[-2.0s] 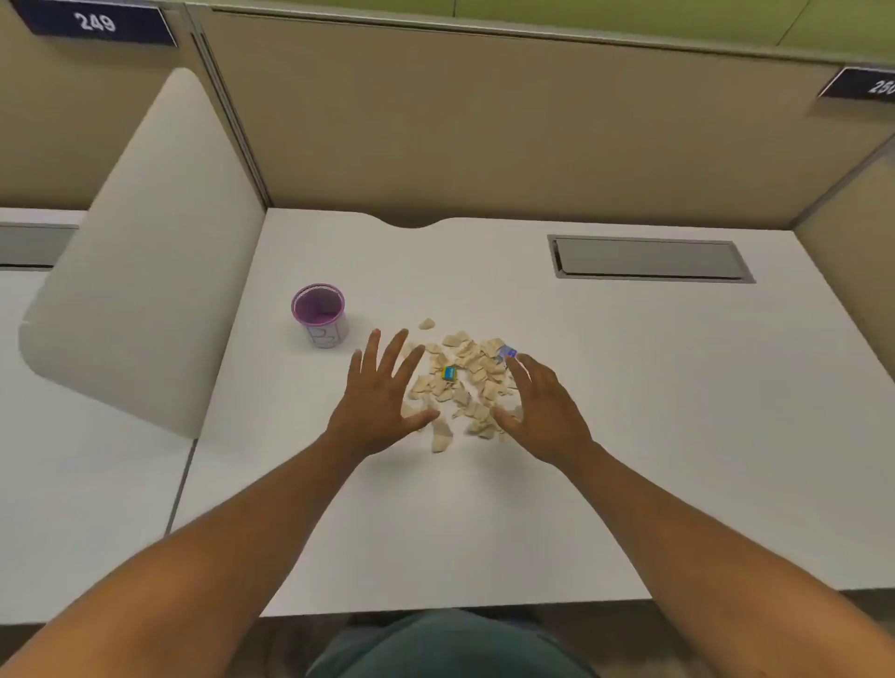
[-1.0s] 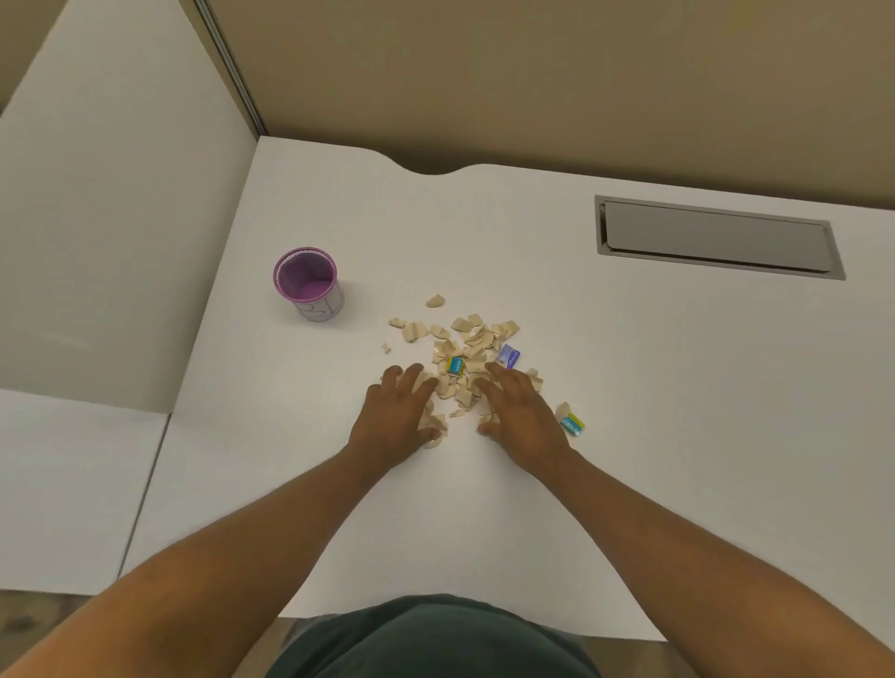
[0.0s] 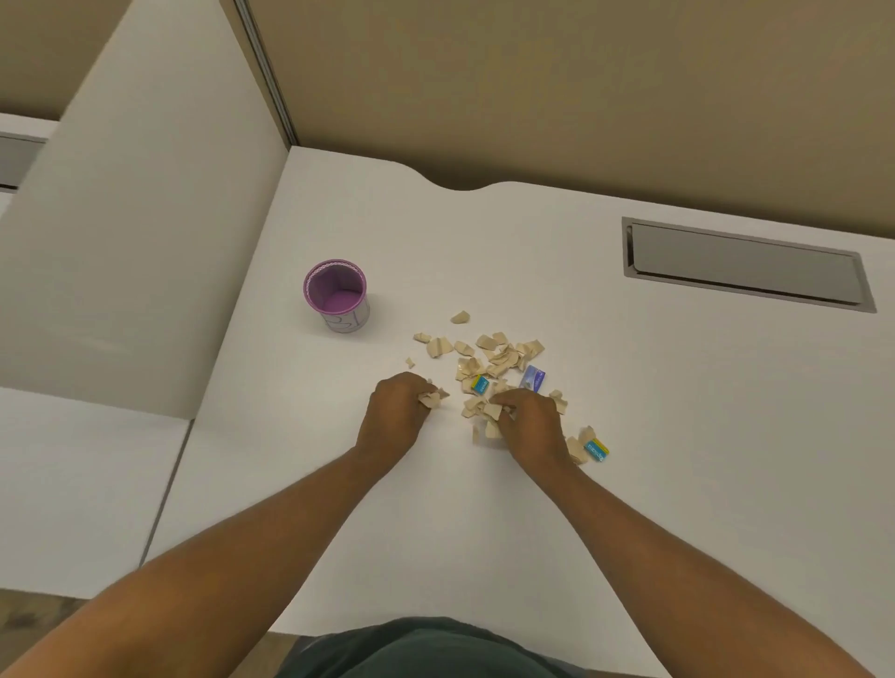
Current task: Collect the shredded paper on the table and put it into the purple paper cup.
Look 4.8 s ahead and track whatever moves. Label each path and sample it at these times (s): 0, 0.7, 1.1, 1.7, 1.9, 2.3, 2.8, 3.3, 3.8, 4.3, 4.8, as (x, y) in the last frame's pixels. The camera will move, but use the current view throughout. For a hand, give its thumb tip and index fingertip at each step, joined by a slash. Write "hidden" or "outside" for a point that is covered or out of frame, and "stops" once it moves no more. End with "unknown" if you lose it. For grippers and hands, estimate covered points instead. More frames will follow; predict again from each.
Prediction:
beige shredded paper scraps: (487, 398) (476, 385) (476, 383) (409, 320) (352, 289) (348, 303) (487, 377) (484, 372) (491, 376) (495, 375) (366, 293)
left hand: (428, 398)/(439, 392) (347, 276)/(338, 262) (336, 296)/(327, 270) (359, 379)/(361, 370) (387, 415)/(378, 385) (387, 415)/(380, 382) (389, 418)/(381, 385) (390, 420)/(379, 385) (398, 451)/(380, 381) (394, 481)/(378, 381) (396, 479)/(378, 380)
right hand: (508, 412)/(494, 400) (459, 391)/(451, 387) (457, 389)/(449, 383) (389, 308)/(384, 300) (343, 278)/(333, 271) (337, 300)/(326, 296) (368, 254)/(356, 252) (425, 357)/(440, 319) (422, 358)/(411, 343) (469, 382)/(451, 374) (369, 295)/(356, 292)

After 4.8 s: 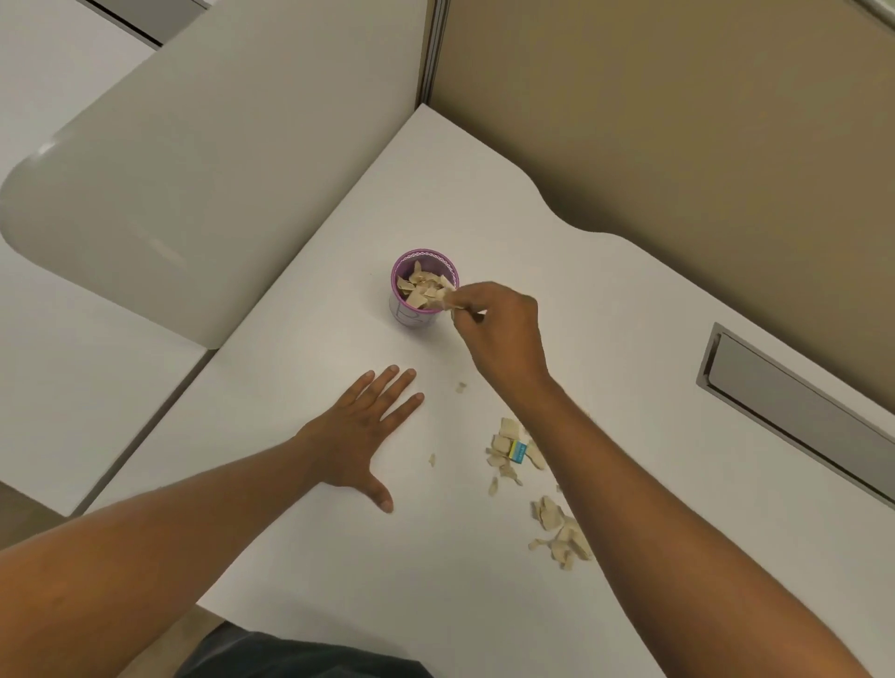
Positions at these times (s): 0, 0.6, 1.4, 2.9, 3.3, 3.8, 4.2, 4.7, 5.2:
beige shredded paper scraps: (450, 299) (530, 474) (510, 448) (416, 283) (559, 528) (559, 528) (559, 528) (539, 510) (533, 499)
blue and white paper piece: (574, 452) (574, 452) (574, 452) (574, 452) (574, 452) (574, 452) (574, 452) (533, 481) (528, 474)
teal and yellow paper piece: (517, 452) (517, 452) (530, 463) hidden hidden (434, 285) (440, 290) stops
teal and yellow paper piece: (606, 552) (606, 552) (606, 552) (606, 552) (606, 552) (606, 552) (606, 552) (584, 531) (563, 510)
left hand: (401, 504)/(418, 388) (400, 501)/(417, 386) (400, 507)/(420, 391) (401, 502)/(416, 388) (400, 500)/(415, 388) (400, 502)/(416, 388) (405, 504)/(419, 390) (456, 495)/(449, 405) (493, 506)/(510, 439)
right hand: (462, 310)/(448, 300) (425, 295)/(410, 287) (522, 430)/(525, 416) (437, 286)/(429, 291) (421, 302)/(421, 306) (453, 280)/(429, 270) (583, 491)/(603, 448) (555, 515)/(565, 467) (534, 547)/(564, 496)

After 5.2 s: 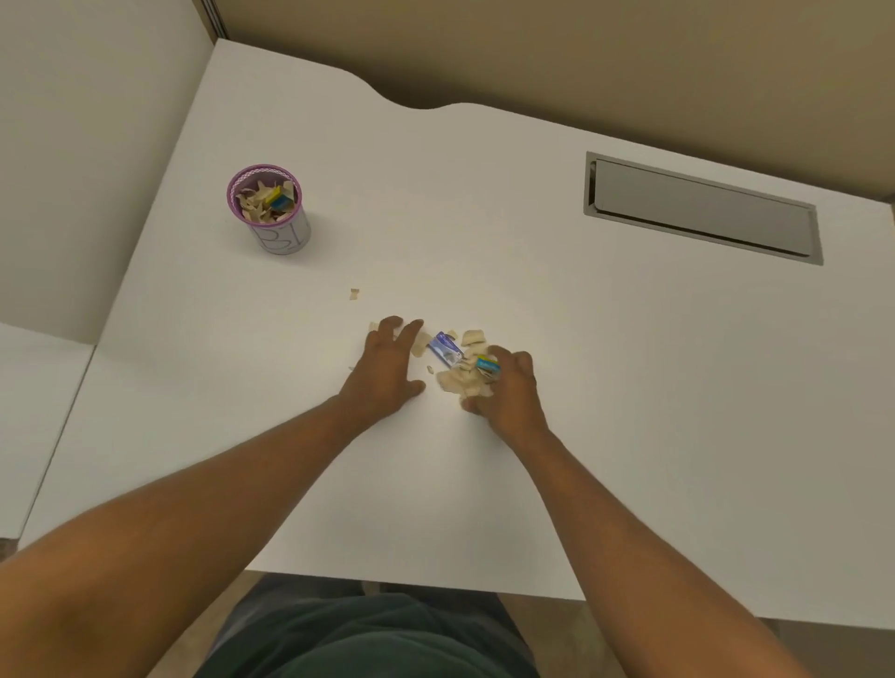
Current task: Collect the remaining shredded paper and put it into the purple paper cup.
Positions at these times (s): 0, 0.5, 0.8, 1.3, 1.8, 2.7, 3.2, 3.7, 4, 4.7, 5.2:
beige shredded paper scraps: (461, 370) (453, 365) (440, 371) (462, 364) (446, 346) (417, 371) (417, 371) (422, 374) (407, 366) (395, 367) (395, 359)
blue and white paper piece: (446, 348) (444, 354) (425, 356) (309, 225) (265, 206) (259, 214) stops
teal and yellow paper piece: (487, 366) (480, 365) (476, 364) (469, 362) (453, 341) (325, 254) (253, 204) stops
left hand: (420, 387)/(416, 322) (421, 358)/(440, 346) (409, 357)/(418, 344) (322, 230)/(298, 208) (273, 211)/(258, 193) (321, 353)/(317, 337) (321, 351)/(317, 332) (374, 341)/(369, 288) (389, 368)/(390, 328) (375, 368)/(392, 353) (362, 364)/(377, 353)
right hand: (469, 407)/(485, 355) (466, 380)/(456, 351) (474, 381)/(454, 369) (456, 366)/(451, 356) (439, 341)/(431, 330) (272, 216)/(272, 226) (303, 208)/(291, 183) (449, 421)/(470, 355) (418, 373)/(424, 343) (411, 376)/(403, 363) (420, 364)/(403, 357)

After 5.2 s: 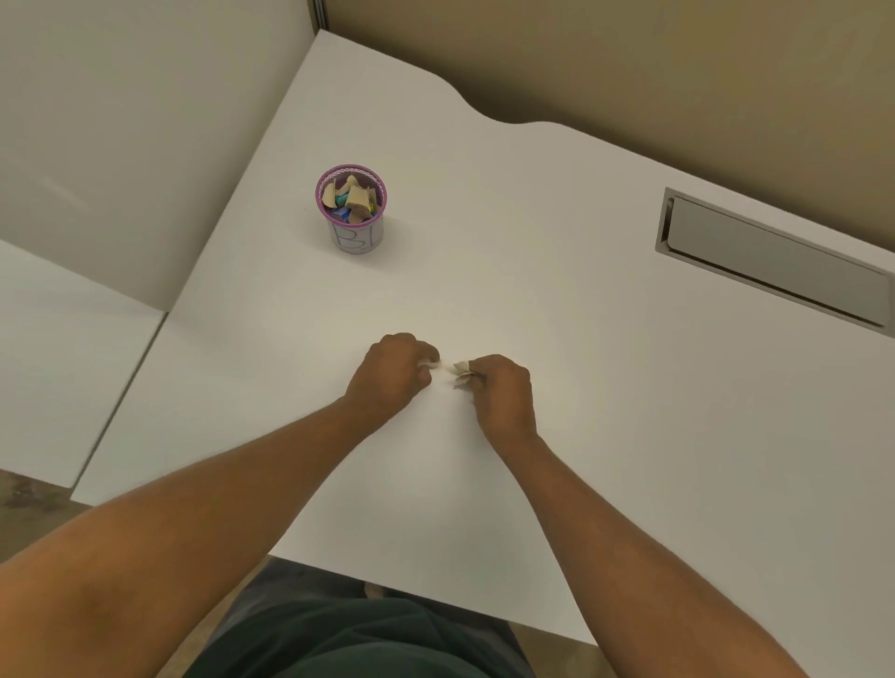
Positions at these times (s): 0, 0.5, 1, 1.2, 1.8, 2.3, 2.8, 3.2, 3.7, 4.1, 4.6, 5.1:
beige shredded paper scraps: (450, 370) (381, 223) (350, 191) stops
left hand: (419, 371)/(434, 361) (360, 221)/(361, 208) (346, 197)/(340, 180) (342, 204)/(335, 182) (337, 200)/(327, 198) (331, 196)/(333, 190) (348, 222)/(348, 208) (386, 373)/(378, 337) (396, 390)/(383, 331) stops
right hand: (476, 379)/(460, 370) (394, 228)/(385, 235) (360, 192)/(351, 188) (363, 206)/(364, 171) (369, 192)/(363, 188) (384, 205)/(373, 194) (388, 199)/(387, 196) (459, 401)/(454, 376) (429, 363)/(432, 342) (432, 389)/(416, 365) (429, 372)/(421, 375) (368, 185)/(362, 184)

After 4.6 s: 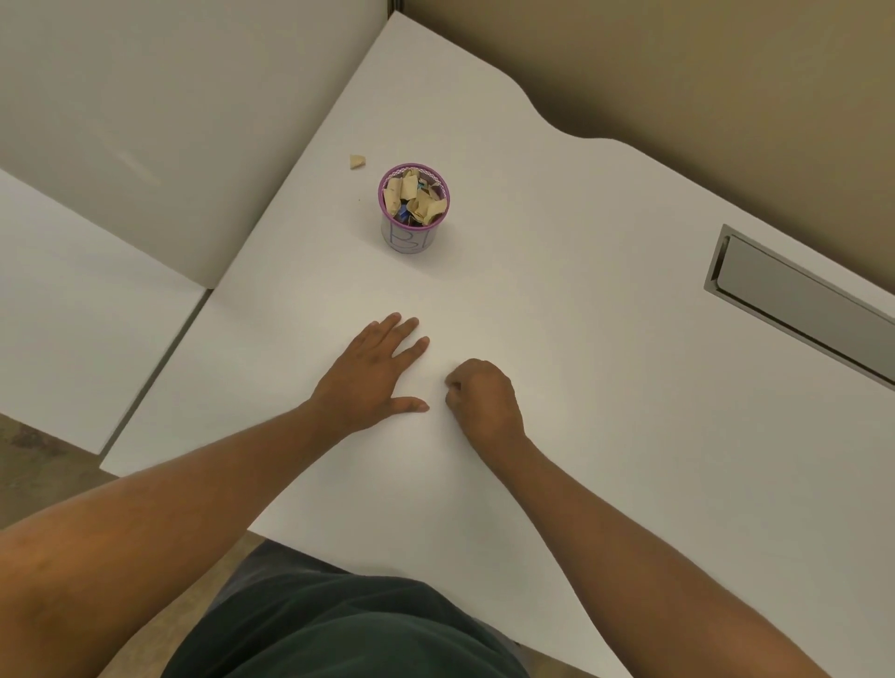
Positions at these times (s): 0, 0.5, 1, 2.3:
left hand: (429, 403)/(422, 336) (429, 401)/(423, 336) (353, 214)/(356, 212) (411, 188)/(407, 188)
right hand: (465, 386)/(455, 386) (435, 192)/(429, 189) (462, 192)/(458, 183) (459, 304)/(453, 292)

